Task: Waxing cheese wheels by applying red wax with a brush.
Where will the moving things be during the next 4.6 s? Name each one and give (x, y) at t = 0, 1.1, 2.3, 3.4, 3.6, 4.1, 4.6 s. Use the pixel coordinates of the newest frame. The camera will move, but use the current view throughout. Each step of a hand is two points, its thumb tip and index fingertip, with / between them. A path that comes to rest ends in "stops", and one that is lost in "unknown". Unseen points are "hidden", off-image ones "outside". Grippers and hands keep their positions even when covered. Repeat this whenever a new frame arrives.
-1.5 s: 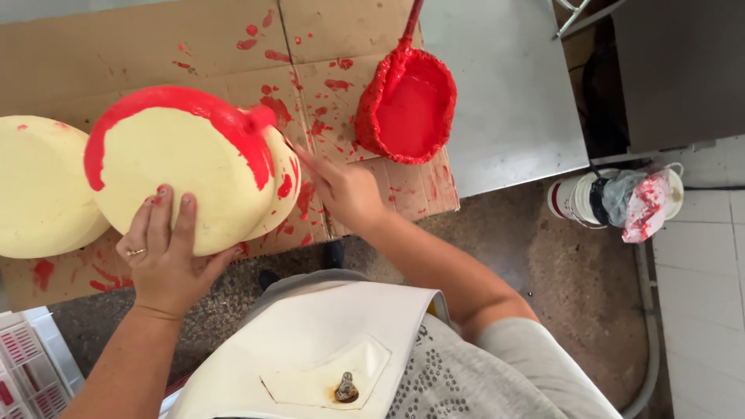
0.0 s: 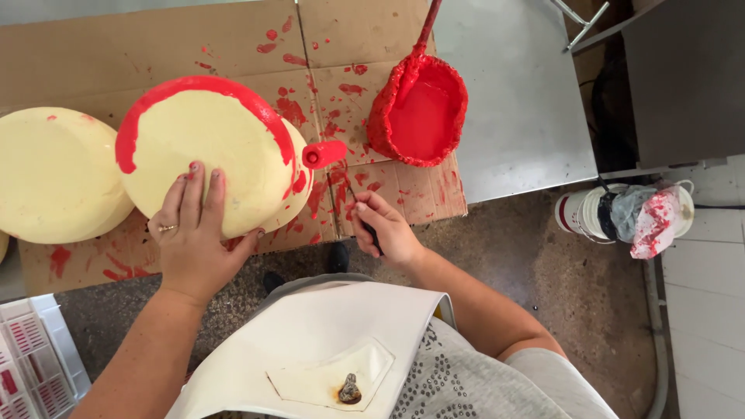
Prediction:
small red paint roller: (325, 155) (264, 94) (311, 163) (346, 172) (331, 161) (287, 106) (264, 93)
cheese wheel with red wax: (205, 158) (203, 158) (199, 167) (219, 150) (221, 154) (214, 157) (208, 157)
left hand: (254, 225)/(219, 174) (258, 222)/(208, 167) (249, 244)/(189, 192) (284, 202)/(221, 151) (280, 216)/(224, 160) (277, 220)/(224, 161) (289, 216)/(225, 160)
right hand: (362, 203)/(347, 210) (316, 144)/(309, 153) (354, 204)/(345, 206) (380, 216)/(361, 223) (360, 215)/(346, 207) (335, 165)/(328, 145) (323, 155)/(314, 135)

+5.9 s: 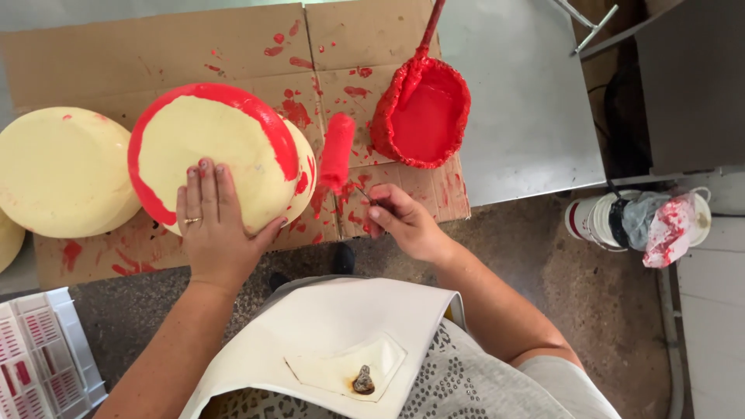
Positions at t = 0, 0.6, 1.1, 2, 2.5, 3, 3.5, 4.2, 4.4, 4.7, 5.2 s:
small red paint roller: (336, 154) (327, 137) (297, 112) (298, 181) (299, 200) (304, 160) (231, 97) (210, 103) (266, 140) (158, 91) (215, 144)
left hand: (286, 216)/(224, 167) (284, 214)/(224, 167) (285, 217)/(225, 168) (272, 234)/(206, 191) (279, 224)/(216, 178) (278, 219)/(223, 167) (200, 286)/(172, 254) (154, 302)/(146, 270) (146, 303)/(140, 272) (150, 299)/(145, 266) (141, 300)/(141, 269)
right hand: (372, 213)/(366, 203) (362, 180)/(351, 207) (332, 160)/(328, 185) (328, 211)/(337, 239) (335, 229)/(343, 258) (342, 192)/(349, 201) (294, 116)/(309, 116) (275, 125)/(278, 121) (321, 165)/(314, 153) (255, 136)/(225, 111) (298, 182)/(250, 160)

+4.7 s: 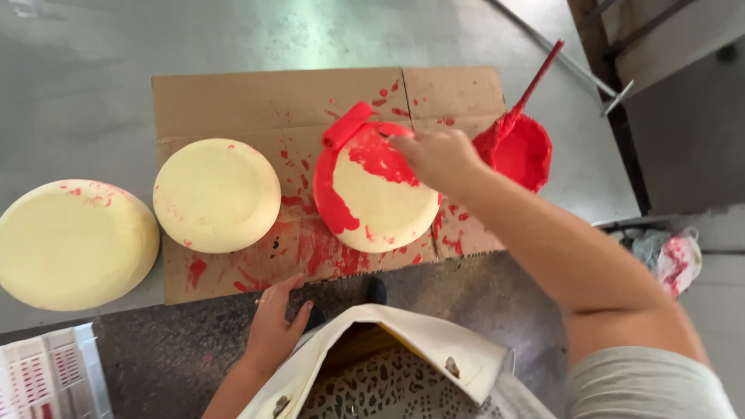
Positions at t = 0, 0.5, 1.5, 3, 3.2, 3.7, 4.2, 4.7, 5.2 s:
small red paint roller: (348, 126) (392, 168) (370, 200) (435, 205) (368, 170) (397, 217) (403, 224) (471, 183) (445, 161)
left hand: (310, 303)/(301, 274) (294, 306)/(288, 279) (275, 320)/(272, 291) (272, 323)/(269, 298) (279, 321)/(277, 294) (272, 325)/(268, 301) (273, 328)/(271, 303) (282, 316)/(281, 291) (301, 308)/(300, 285)
right hand: (425, 162)/(396, 143) (461, 199)/(428, 181) (455, 220)/(418, 208) (506, 243)/(479, 219) (446, 208)/(409, 181) (471, 246)/(438, 226) (479, 261)/(449, 237) (479, 252)/(475, 250) (461, 213)/(450, 229)

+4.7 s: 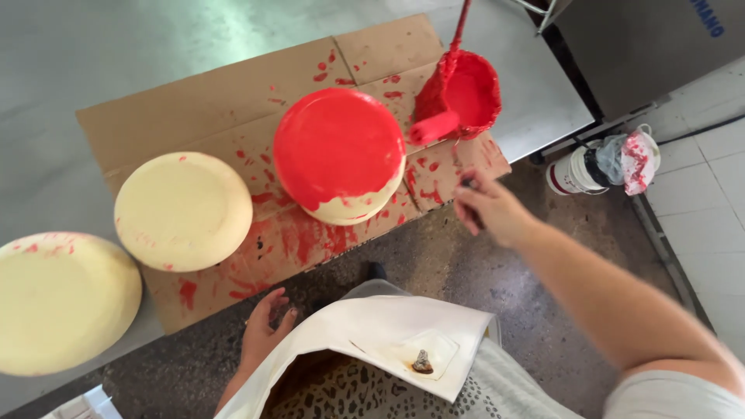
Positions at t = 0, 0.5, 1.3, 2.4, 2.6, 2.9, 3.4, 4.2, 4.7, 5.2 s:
small red paint roller: (434, 128) (405, 116) (396, 184) (386, 110) (397, 165) (378, 107) (434, 147) (424, 120) (444, 109) (439, 130)
cheese wheel with red wax: (340, 152) (340, 152) (337, 151) (360, 138) (354, 141) (356, 140) (350, 144) stops
left hand: (292, 312)/(284, 289) (308, 298)/(300, 278) (314, 223)/(322, 221) (372, 202)/(378, 199) (369, 202)/(373, 200) (372, 203)/(377, 200) (374, 204)/(379, 204) (378, 217)/(381, 218) (388, 222)/(386, 224) (396, 226)/(389, 227)
right hand: (460, 192)/(455, 191) (433, 162)/(428, 180) (421, 219)/(417, 234) (416, 151)/(414, 166) (427, 185)/(432, 202) (410, 146)/(415, 157) (454, 189)/(446, 194) (451, 161)/(448, 179) (469, 160)/(457, 169) (468, 183)/(455, 181)

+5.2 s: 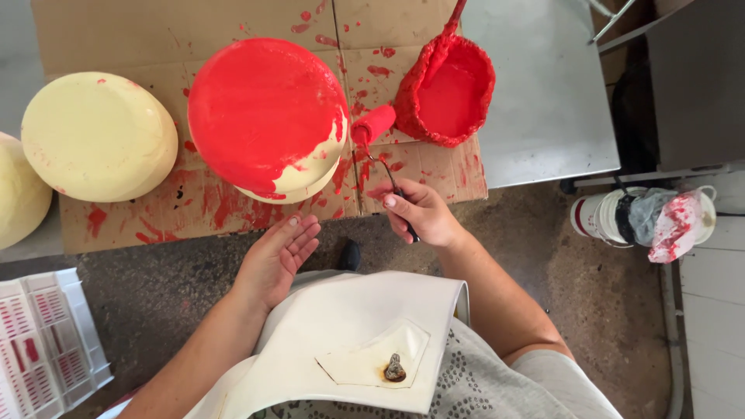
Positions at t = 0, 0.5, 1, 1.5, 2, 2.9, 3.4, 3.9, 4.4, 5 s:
small red paint roller: (372, 126) (379, 150) (371, 148) (338, 162) (333, 175) (379, 161) (395, 148) (354, 139) (351, 95) (325, 140)
left hand: (296, 220)/(300, 218) (263, 241)/(270, 232) (225, 245)/(240, 237) (220, 244)/(236, 235) (221, 242)/(238, 235) (222, 239)/(240, 235) (216, 239)/(234, 234) (218, 238)/(237, 234) (219, 234)/(239, 232) (218, 230)/(240, 228)
right hand: (388, 198)/(376, 191) (365, 197)/(365, 194) (364, 199)/(371, 191) (350, 212)/(353, 196) (341, 218)/(345, 201) (372, 228)/(381, 217) (398, 213)/(392, 206) (365, 197)/(354, 187) (367, 158)/(361, 149) (359, 193)/(359, 168)

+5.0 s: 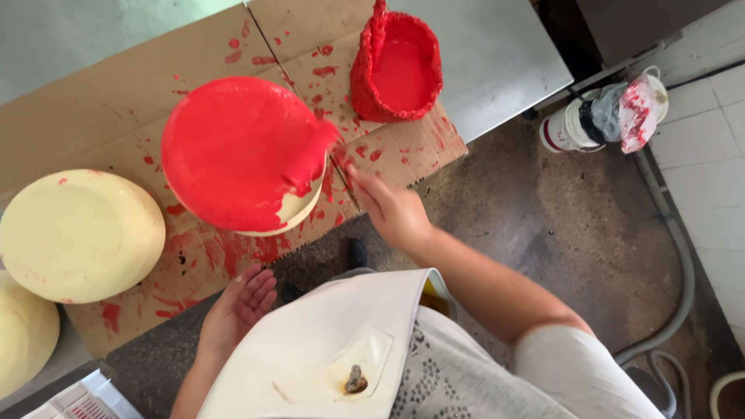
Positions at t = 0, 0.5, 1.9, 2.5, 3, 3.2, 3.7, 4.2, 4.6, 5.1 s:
small red paint roller: (310, 157) (331, 146) (251, 230) (212, 204) (322, 208) (285, 228) (318, 181) (313, 165) (286, 164) (325, 129)
left hand: (239, 278)/(257, 268) (238, 279)/(254, 269) (188, 320)/(207, 307) (166, 337)/(187, 321) (174, 321)/(194, 309) (191, 309)/(209, 298) (234, 293)/(250, 282) (258, 299)/(269, 284) (268, 304)/(278, 287) (277, 298)/(286, 284)
right hand: (360, 194)/(351, 171) (358, 196)/(349, 180) (294, 262)/(292, 260) (257, 249)/(253, 248) (363, 240)/(357, 240) (335, 249)/(330, 257) (375, 200)/(370, 211) (377, 169)/(377, 181) (349, 170)/(341, 178) (389, 164)/(375, 170)

